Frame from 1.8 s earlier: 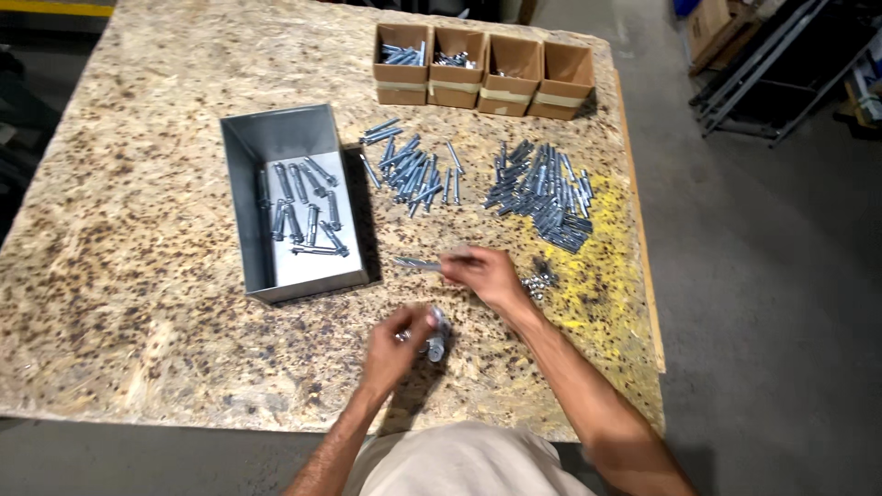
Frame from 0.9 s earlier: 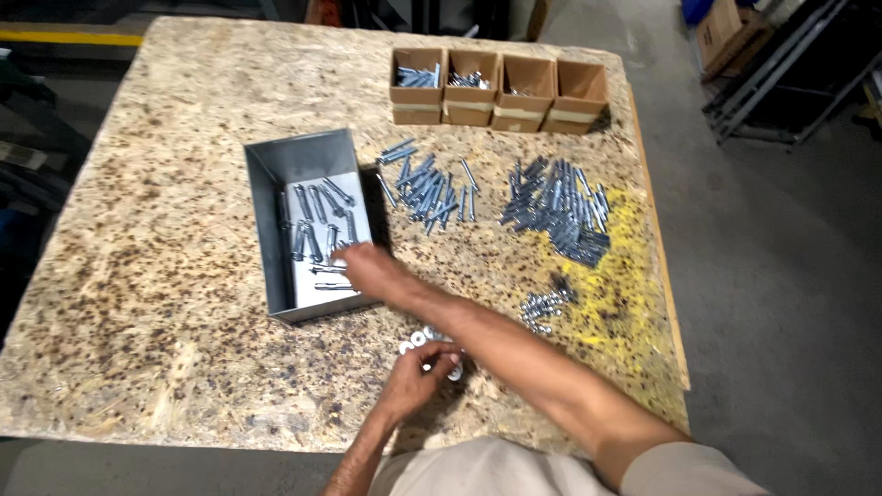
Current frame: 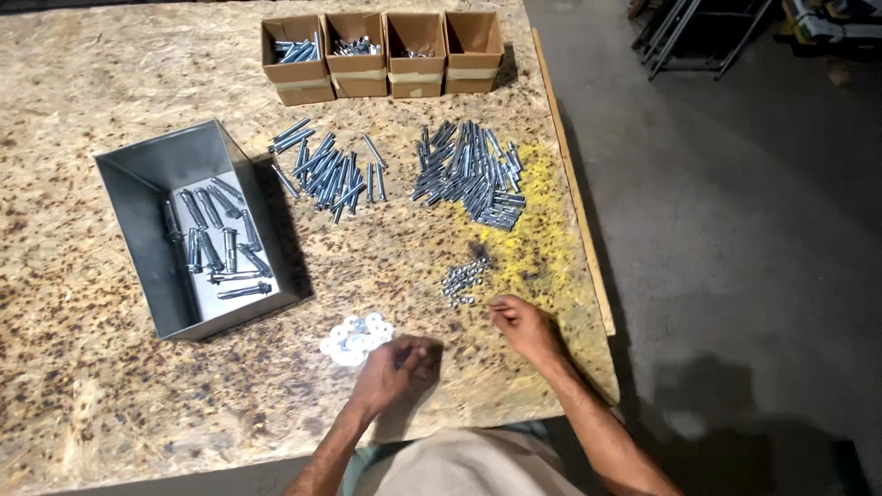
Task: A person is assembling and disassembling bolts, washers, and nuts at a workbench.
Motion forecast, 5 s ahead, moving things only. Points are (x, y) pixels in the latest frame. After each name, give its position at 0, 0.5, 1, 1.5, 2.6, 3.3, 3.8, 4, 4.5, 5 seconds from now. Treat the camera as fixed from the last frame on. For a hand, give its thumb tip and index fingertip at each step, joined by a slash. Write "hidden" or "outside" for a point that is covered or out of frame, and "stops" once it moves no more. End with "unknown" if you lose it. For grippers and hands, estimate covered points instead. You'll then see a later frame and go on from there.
metal anchor sleeve: hidden hidden hidden (485, 223) (475, 291) (471, 276) (471, 287) (477, 281) (472, 271) (441, 293)
long threaded bolt: hidden hidden hidden hidden (330, 212) (325, 200) (394, 287) (410, 303) (427, 300) (438, 296)
left hand: (418, 348)/(429, 343) (437, 364)/(445, 358) (391, 353)/(405, 349) (426, 330)/(437, 326) (350, 225)/(346, 229) (330, 218)/(332, 222) (379, 305)/(386, 305) (394, 325)/(399, 326) (407, 320)/(408, 317) (425, 319)/(418, 296)
right hand: (491, 314)/(490, 302) (470, 327)/(467, 316) (441, 332)/(440, 323) (482, 235)/(480, 213) (474, 303)/(487, 267) (475, 275)/(480, 257) (476, 293)/(487, 255) (486, 281)/(495, 259) (477, 275)/(494, 252) (439, 302)/(466, 253)

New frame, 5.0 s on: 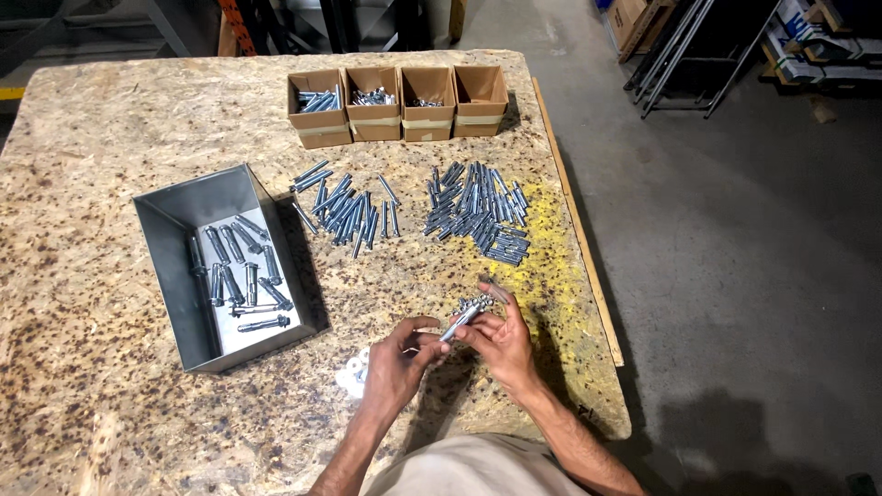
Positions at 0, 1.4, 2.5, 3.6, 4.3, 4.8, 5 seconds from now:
metal anchor sleeve: (459, 324) (488, 296) (457, 328) (351, 341) (424, 329) (434, 336) (436, 333)
long threaded bolt: (456, 327) (463, 326) (455, 331) (351, 341) (424, 329) (434, 335) (436, 332)
flat steel washer: hidden hidden hidden (383, 353) (435, 308) (441, 321) (441, 318)
left hand: (444, 348)/(437, 327) (441, 346)/(441, 332) (446, 350)/(436, 331) (360, 363)/(354, 348) (419, 353)/(418, 337) (433, 351)/(432, 333) (436, 350)/(435, 331)
right hand: (458, 333)/(481, 285) (488, 309)/(482, 291) (451, 349)/(451, 338) (389, 362)/(382, 347) (443, 310)/(439, 302) (454, 329)/(448, 319) (462, 329)/(449, 319)

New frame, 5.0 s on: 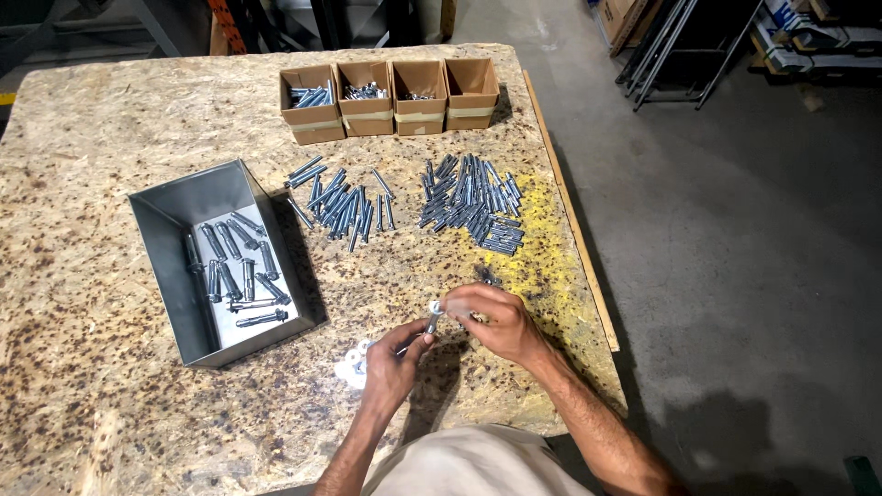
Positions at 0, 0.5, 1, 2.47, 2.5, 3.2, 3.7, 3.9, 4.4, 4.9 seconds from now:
flat steel washer: (436, 307) (422, 313) (419, 317) (454, 318) (454, 318) (455, 318) (459, 319) (458, 313) (460, 315) (463, 318)
small hex nut: hidden hidden (481, 311) (459, 315) (459, 315) (461, 316) (465, 317) stops
right hand: (456, 316)/(443, 306) (475, 325)/(467, 318) (481, 325)/(475, 314) (462, 323)/(456, 309) (461, 323)/(458, 311) (465, 324)/(464, 313) (466, 330)/(463, 310) (466, 324)/(462, 305) (469, 323)/(462, 307) (470, 331)/(467, 312)

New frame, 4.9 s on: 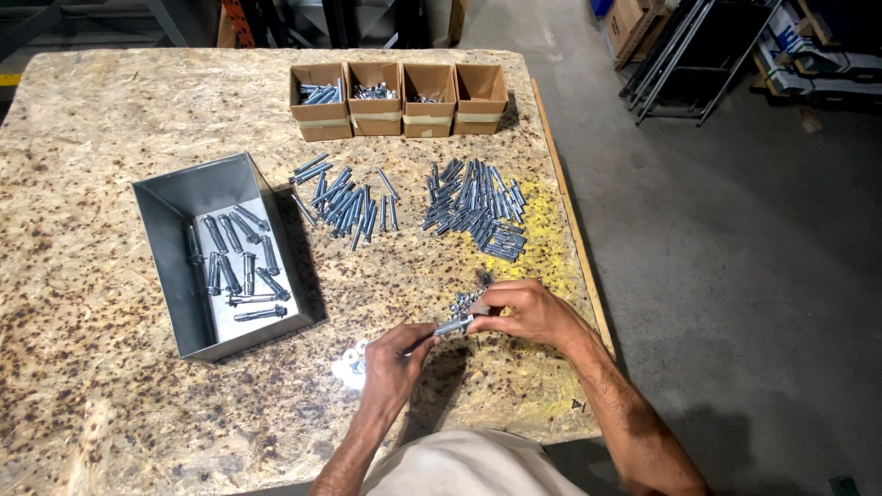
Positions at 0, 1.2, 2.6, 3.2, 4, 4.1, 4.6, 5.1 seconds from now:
flat steel washer: (466, 322) (468, 304) (461, 313) stops
small hex nut: (471, 320) (476, 300) (465, 310) stops
right hand: (473, 336)/(470, 316) (478, 312)/(472, 298) (465, 313)/(494, 316) (474, 330)/(479, 316) (476, 325)/(488, 314) (490, 315)/(462, 310) (472, 318)/(462, 299) (474, 316)/(464, 302)

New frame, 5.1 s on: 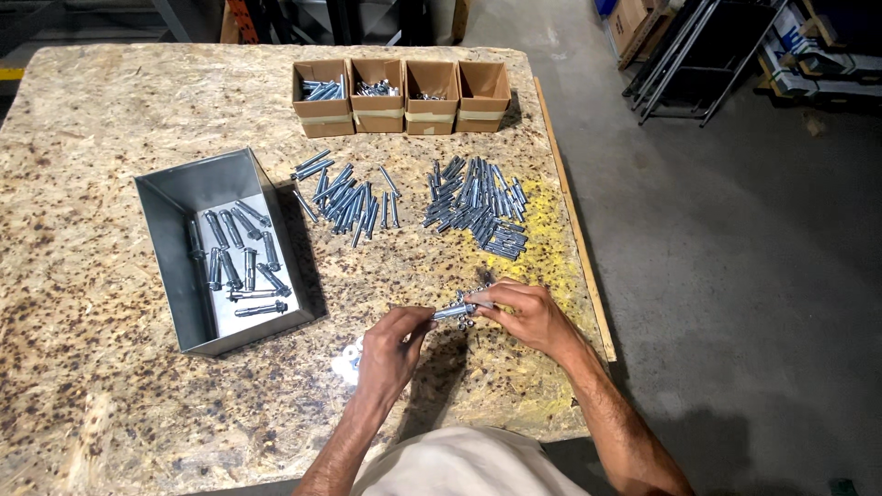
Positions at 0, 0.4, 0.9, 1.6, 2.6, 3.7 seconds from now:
metal anchor sleeve: (451, 313) (452, 308) (451, 308) (449, 312) (437, 310) (216, 262)
long threaded bolt: (451, 313) (452, 308) (451, 308) (449, 312) (437, 310) (216, 262)
left hand: (432, 329)/(433, 324) (427, 323)/(434, 314) (429, 321)/(429, 310) (432, 327)/(434, 312) (422, 333)/(422, 323) (214, 281)/(214, 284)
right hand: (475, 312)/(465, 298) (479, 312)/(472, 300) (484, 308)/(483, 294) (478, 312)/(476, 297) (474, 314)/(465, 297) (515, 308)/(511, 296)

